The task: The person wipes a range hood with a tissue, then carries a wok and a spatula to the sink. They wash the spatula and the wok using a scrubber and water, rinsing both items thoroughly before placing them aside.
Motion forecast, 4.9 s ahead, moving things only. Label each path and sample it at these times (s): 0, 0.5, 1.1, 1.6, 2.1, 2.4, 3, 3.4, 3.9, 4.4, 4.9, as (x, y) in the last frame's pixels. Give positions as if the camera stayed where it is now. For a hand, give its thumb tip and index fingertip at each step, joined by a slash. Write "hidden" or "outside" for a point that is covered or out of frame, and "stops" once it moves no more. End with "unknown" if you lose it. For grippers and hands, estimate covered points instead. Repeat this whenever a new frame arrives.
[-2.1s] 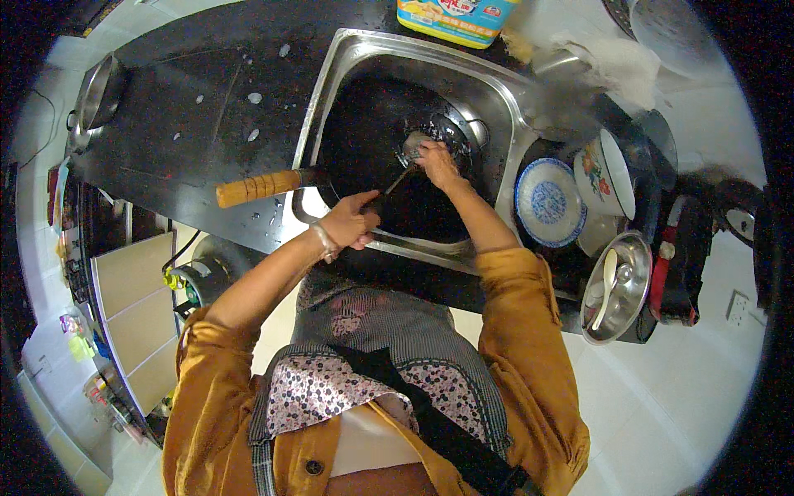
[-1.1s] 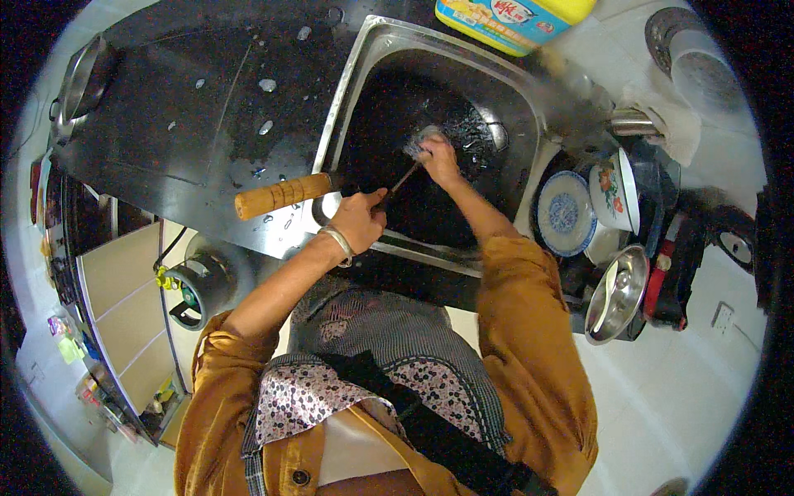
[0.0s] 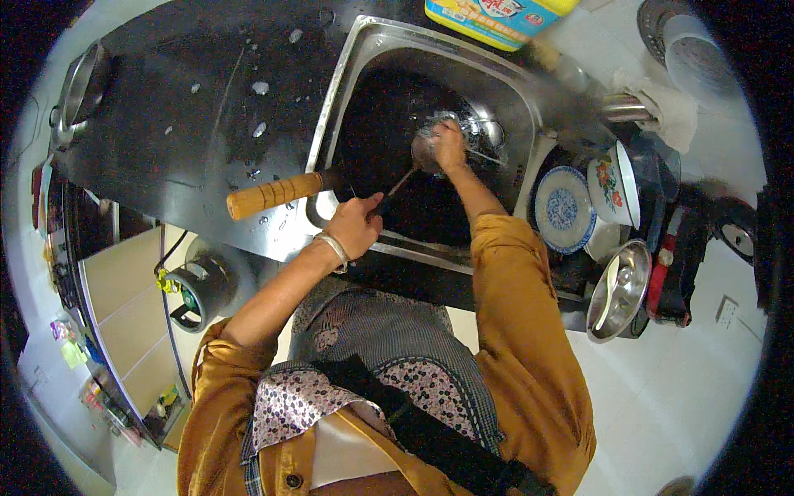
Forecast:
metal spatula with dark handle: (403, 179) (404, 178) (408, 167) (406, 179) (410, 163) (400, 179) (402, 184) (404, 180) (399, 182) (416, 179) (401, 180)
steel wool scrubber: (434, 130) (423, 149) (380, 175) (405, 156) (383, 171) (443, 124) (400, 161) (432, 132) (400, 152) (454, 122) (406, 150)
left hand: (376, 220)/(378, 198) (382, 221)/(380, 196) (381, 216)/(377, 190) (377, 216)/(377, 191) (380, 217)/(377, 191) (372, 225)/(372, 202) (381, 222)/(378, 196) (376, 222)/(376, 196) (368, 228)/(369, 201) (371, 210)/(375, 231) (356, 219)/(371, 240)
right hand: (430, 142)/(432, 135) (422, 148)/(423, 138) (383, 181)/(389, 174) (410, 156)/(417, 147) (386, 177)/(391, 173) (431, 136)/(437, 125) (397, 168)/(401, 165) (434, 138)/(436, 133) (410, 156)/(411, 152) (455, 127)/(458, 120) (412, 155)/(408, 142)

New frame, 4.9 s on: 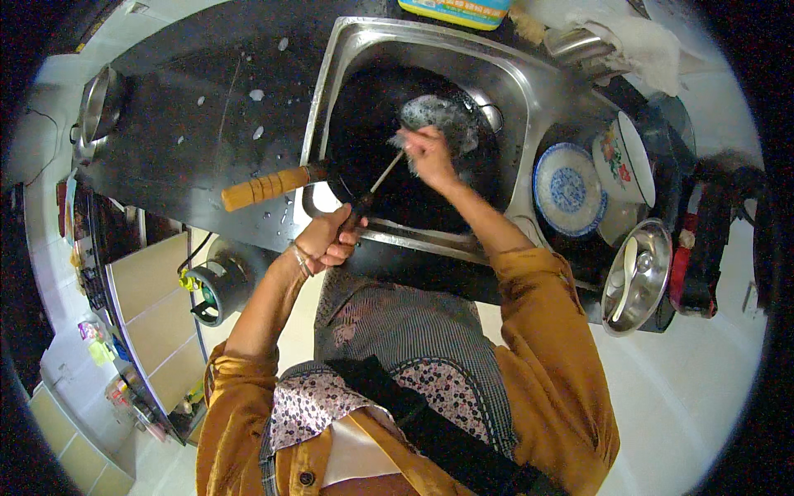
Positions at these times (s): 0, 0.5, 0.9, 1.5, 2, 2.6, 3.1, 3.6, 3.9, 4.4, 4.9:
metal spatula with dark handle: (390, 167) (384, 174) (387, 170) (391, 169) (395, 172) (397, 172) (398, 167) (391, 179) (400, 189) (395, 179) (375, 172)
steel wool scrubber: (401, 140) (384, 161) (405, 125) (426, 122) (429, 136) (395, 132) (412, 135) (396, 139) (404, 126) (430, 150) (387, 126)
left hand: (348, 208)/(363, 227) (353, 200)/(368, 219) (354, 205)/(364, 231) (359, 209)/(358, 234) (364, 213)/(361, 238) (366, 212)/(363, 239) (370, 213)/(366, 240) (351, 239)/(348, 261) (358, 249)/(349, 263) (366, 243)/(362, 263) (348, 228)/(350, 253)
right hand: (408, 144)/(402, 132) (392, 162)/(389, 160) (409, 124)/(409, 119) (423, 124)/(424, 120) (424, 139)/(427, 135) (394, 138)/(394, 128) (413, 140)/(420, 130) (400, 135)/(399, 125) (404, 115)/(406, 118) (434, 127)/(425, 139) (394, 131)/(401, 113)

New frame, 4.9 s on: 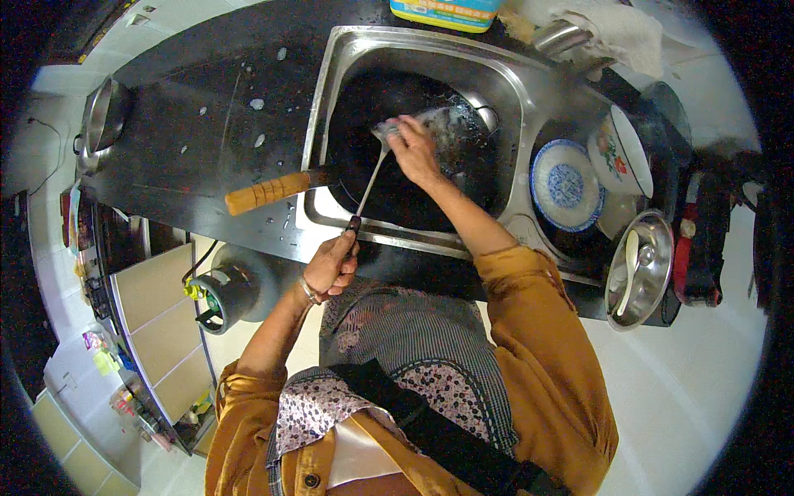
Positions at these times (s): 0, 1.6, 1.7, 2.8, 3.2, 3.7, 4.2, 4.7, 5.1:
metal spatula with dark handle: (375, 175) (401, 180) (404, 178) (580, 205) (616, 207) (629, 205) (637, 208) (633, 217) (636, 216)
steel wool scrubber: (386, 130) (445, 150) (442, 154) (460, 143) stops
left hand: (350, 231)/(352, 255) (345, 235)/(336, 229) (346, 234)/(337, 228) (467, 214)/(467, 146) (443, 223)/(457, 191) (429, 222)/(442, 197) (419, 220)/(433, 198) (377, 199)/(384, 177) (280, 173)/(274, 146)
right hand: (394, 136)/(400, 119) (424, 145)/(427, 140) (424, 145)/(426, 142) (599, 211)/(591, 206) (632, 224)/(626, 216) (639, 222)/(636, 215) (626, 218)/(627, 218) (640, 232)/(641, 240) (475, 155)/(478, 139)

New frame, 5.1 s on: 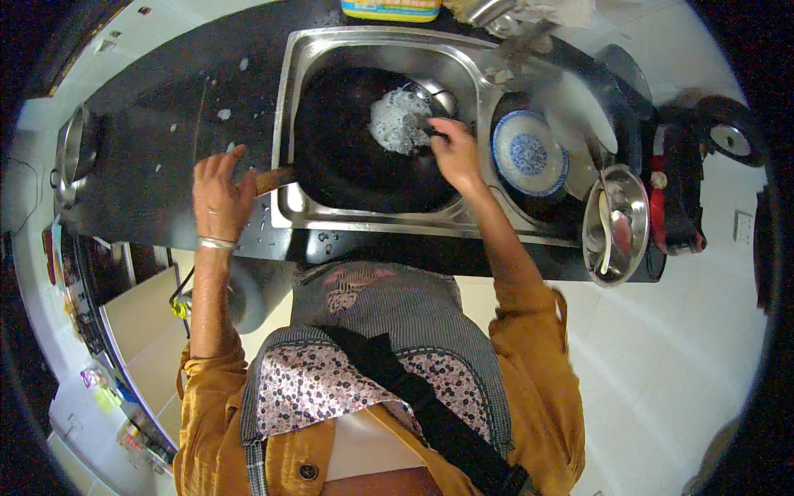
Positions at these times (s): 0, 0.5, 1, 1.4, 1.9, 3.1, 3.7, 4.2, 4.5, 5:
steel wool scrubber: (419, 124) (417, 105) (332, 101) (411, 128) (373, 189) (439, 152) (417, 111) (373, 195) (383, 190) (348, 90)
left hand: (251, 174)/(243, 149) (241, 185)/(238, 172) (244, 186)/(242, 173) (242, 184)/(240, 177) (243, 181)/(241, 176) (239, 177)/(239, 174) (236, 179)/(236, 176) (236, 174)/(238, 172) (236, 174)/(237, 171) (240, 181)/(237, 173)
right hand: (436, 136)/(437, 121) (409, 132)/(402, 109) (334, 118)/(335, 91) (399, 144)/(398, 119) (376, 198)/(368, 183) (420, 183)/(423, 161) (414, 137)/(410, 110) (375, 198)/(375, 189) (382, 202)/(387, 188) (338, 97)/(357, 73)

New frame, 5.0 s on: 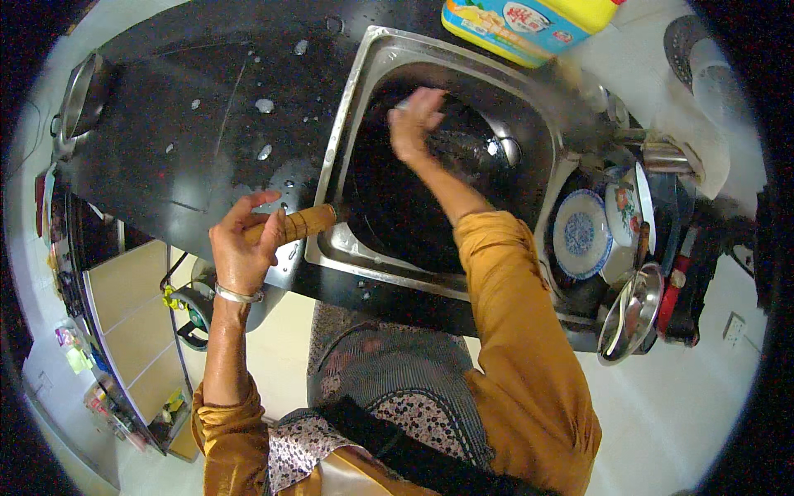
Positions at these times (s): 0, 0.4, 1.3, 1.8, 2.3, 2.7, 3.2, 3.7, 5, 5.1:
steel wool scrubber: (409, 107) (421, 109) (408, 235) (472, 178) (396, 206) (299, 201) (324, 205) (257, 212) (333, 196) (389, 168)
black wok with wooden handle: (428, 176) (434, 176) (436, 188) (432, 186) (432, 185) (435, 205) (432, 211) (418, 216) (431, 198) (436, 201)
left hand: (280, 213)/(276, 198) (278, 211)/(275, 197) (279, 206)/(276, 196) (272, 206)/(273, 196) (275, 199)/(276, 187) (222, 198)/(241, 151) (198, 220)/(209, 159) (197, 230)/(208, 157) (227, 207)/(231, 160) (267, 203)/(263, 168)
right hand: (397, 112)/(424, 91) (391, 105)/(420, 90) (408, 252)/(395, 220) (463, 201)/(463, 178) (391, 218)/(381, 193) (308, 203)/(305, 188) (312, 203)/(315, 204) (268, 208)/(267, 206) (340, 187)/(334, 184) (399, 159)/(392, 156)

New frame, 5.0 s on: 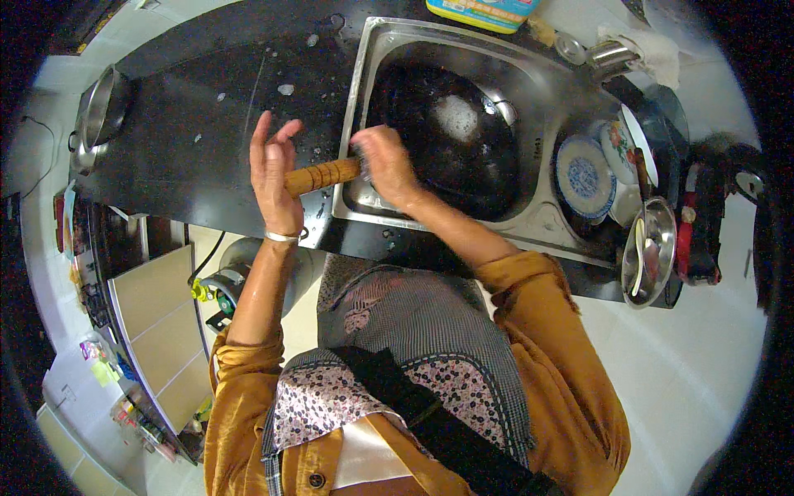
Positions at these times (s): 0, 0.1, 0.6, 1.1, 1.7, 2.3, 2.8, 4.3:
steel wool scrubber: (360, 149) (404, 127) (436, 102) (468, 129) (453, 117) (399, 84) (403, 179) (400, 177)
black wok with wooden handle: (443, 136) (447, 136) (442, 129) (442, 127) (437, 128) (437, 126) stops
left hand: (274, 143)/(274, 115) (306, 144)/(300, 122) (333, 174)/(326, 166) (331, 173)/(324, 167) (333, 171)/(328, 160) (332, 173)/(331, 160) (329, 173)/(325, 160) (325, 174)/(325, 159)
right hand: (365, 140)/(359, 139) (413, 118)/(406, 117) (430, 112)/(439, 87) (460, 142)/(459, 118) (444, 132)/(445, 106) (393, 96)/(414, 74) (427, 199)/(422, 182) (407, 184)/(395, 162)

